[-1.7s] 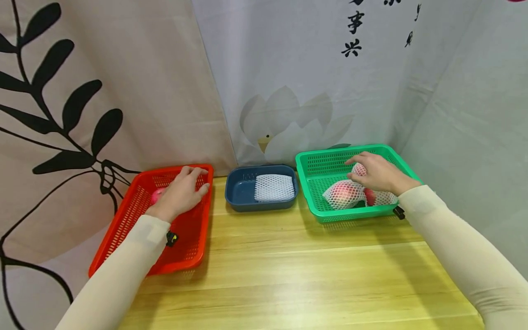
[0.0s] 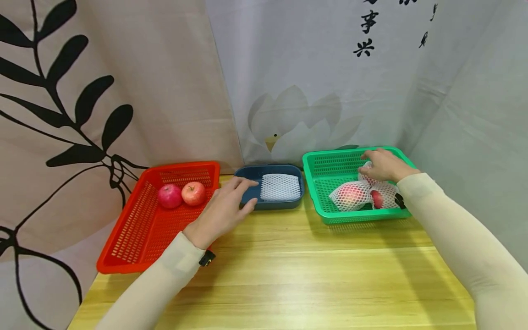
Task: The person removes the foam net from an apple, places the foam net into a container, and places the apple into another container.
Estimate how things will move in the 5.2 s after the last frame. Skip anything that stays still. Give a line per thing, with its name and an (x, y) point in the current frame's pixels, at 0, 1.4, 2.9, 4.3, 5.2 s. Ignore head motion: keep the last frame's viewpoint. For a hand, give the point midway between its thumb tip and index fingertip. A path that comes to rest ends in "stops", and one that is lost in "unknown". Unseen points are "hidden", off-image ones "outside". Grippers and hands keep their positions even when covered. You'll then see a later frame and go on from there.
left hand: (252, 192) (303, 200) (320, 193) unknown
right hand: (355, 165) (355, 167) (359, 175) (358, 177) (360, 171)

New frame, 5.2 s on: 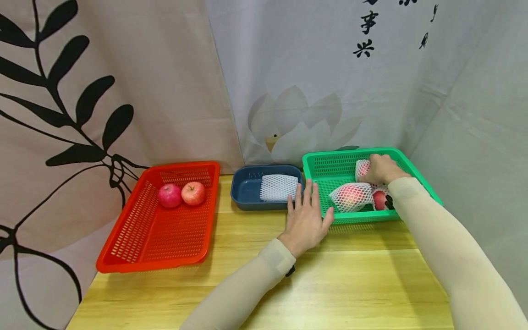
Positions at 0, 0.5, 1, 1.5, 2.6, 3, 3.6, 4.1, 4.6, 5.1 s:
red apple: (365, 171) (364, 165) (358, 158) (346, 157) (329, 172) (323, 178) (315, 189) (306, 200) (295, 215) (284, 227)
white foam net: (363, 171) (362, 165) (355, 158) (344, 156) (325, 171) (319, 177) (311, 187) (304, 199) (293, 214) (282, 227)
right hand: (360, 172) (358, 167) (351, 159) (336, 157) (318, 171) (312, 177) (302, 188) (293, 199) (285, 214) (276, 228)

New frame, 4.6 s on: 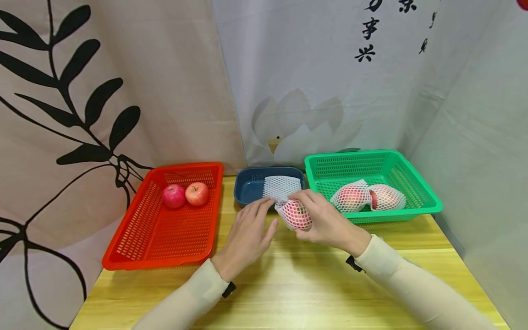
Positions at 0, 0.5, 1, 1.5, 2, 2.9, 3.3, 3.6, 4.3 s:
red apple: (298, 214) (286, 227) (286, 226) (287, 226) (287, 230) (287, 229) (286, 227) stops
white foam net: (295, 214) (285, 227) (285, 226) (285, 226) (285, 230) (286, 231) (289, 229) stops
left hand: (271, 210) (266, 214) (267, 217) (267, 216) (268, 224) (271, 229) (277, 226) stops
right hand: (287, 214) (279, 228) (278, 224) (280, 223) (282, 229) (281, 229) (281, 227) (281, 224) (279, 222)

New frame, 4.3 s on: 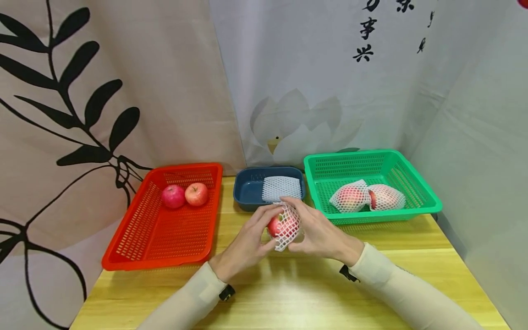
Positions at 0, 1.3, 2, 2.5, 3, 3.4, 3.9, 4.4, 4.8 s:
red apple: (282, 225) (273, 213) (265, 203) (257, 203) (254, 206) (253, 209) (254, 216) stops
white foam net: (287, 226) (283, 213) (293, 208) (289, 201) (286, 190) (282, 180) (269, 173) (254, 175) (246, 191)
left hand: (278, 223) (271, 210) (265, 202) (257, 200) (254, 203) (253, 205) (255, 212) stops
right hand: (278, 222) (283, 212) (290, 204) (287, 194) (287, 184) (282, 173) (270, 166) (254, 165) (248, 184)

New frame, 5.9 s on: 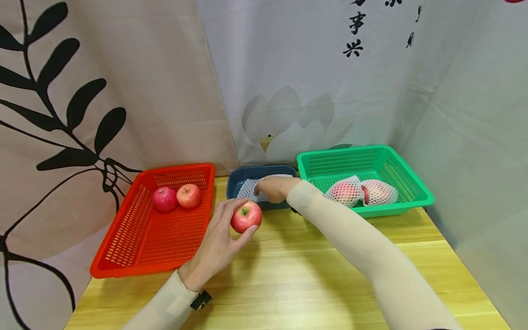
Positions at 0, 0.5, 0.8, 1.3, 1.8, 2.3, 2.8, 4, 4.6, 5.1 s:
red apple: (246, 217) (245, 216) (243, 215) (238, 211) (230, 206) (219, 203) (205, 198) (177, 198) (169, 206) (162, 216)
left hand: (248, 214) (247, 213) (244, 212) (239, 208) (230, 203) (220, 200) (205, 194) (175, 195) (165, 202) (159, 209)
right hand: (257, 198) (254, 195) (255, 194) (261, 205) (267, 208) (278, 207) (286, 206) (308, 199) (319, 195) (332, 191)

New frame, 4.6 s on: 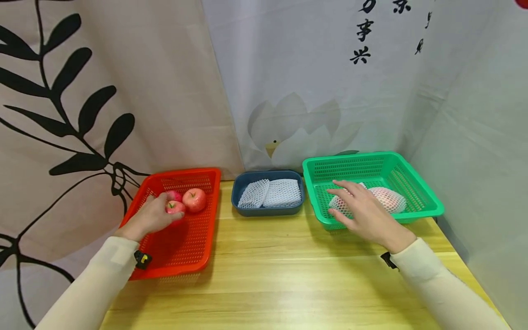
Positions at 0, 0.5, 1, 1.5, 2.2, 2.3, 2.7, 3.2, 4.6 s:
red apple: (175, 210) (168, 220) (167, 222) (162, 223) (160, 223) stops
left hand: (171, 206) (166, 213) (163, 213) (159, 212) (184, 204) (191, 204) (215, 206) (235, 210) (287, 218)
right hand: (324, 202) (337, 198) (344, 194) (347, 190) (347, 185) (347, 185) (345, 187) (338, 191) (335, 202)

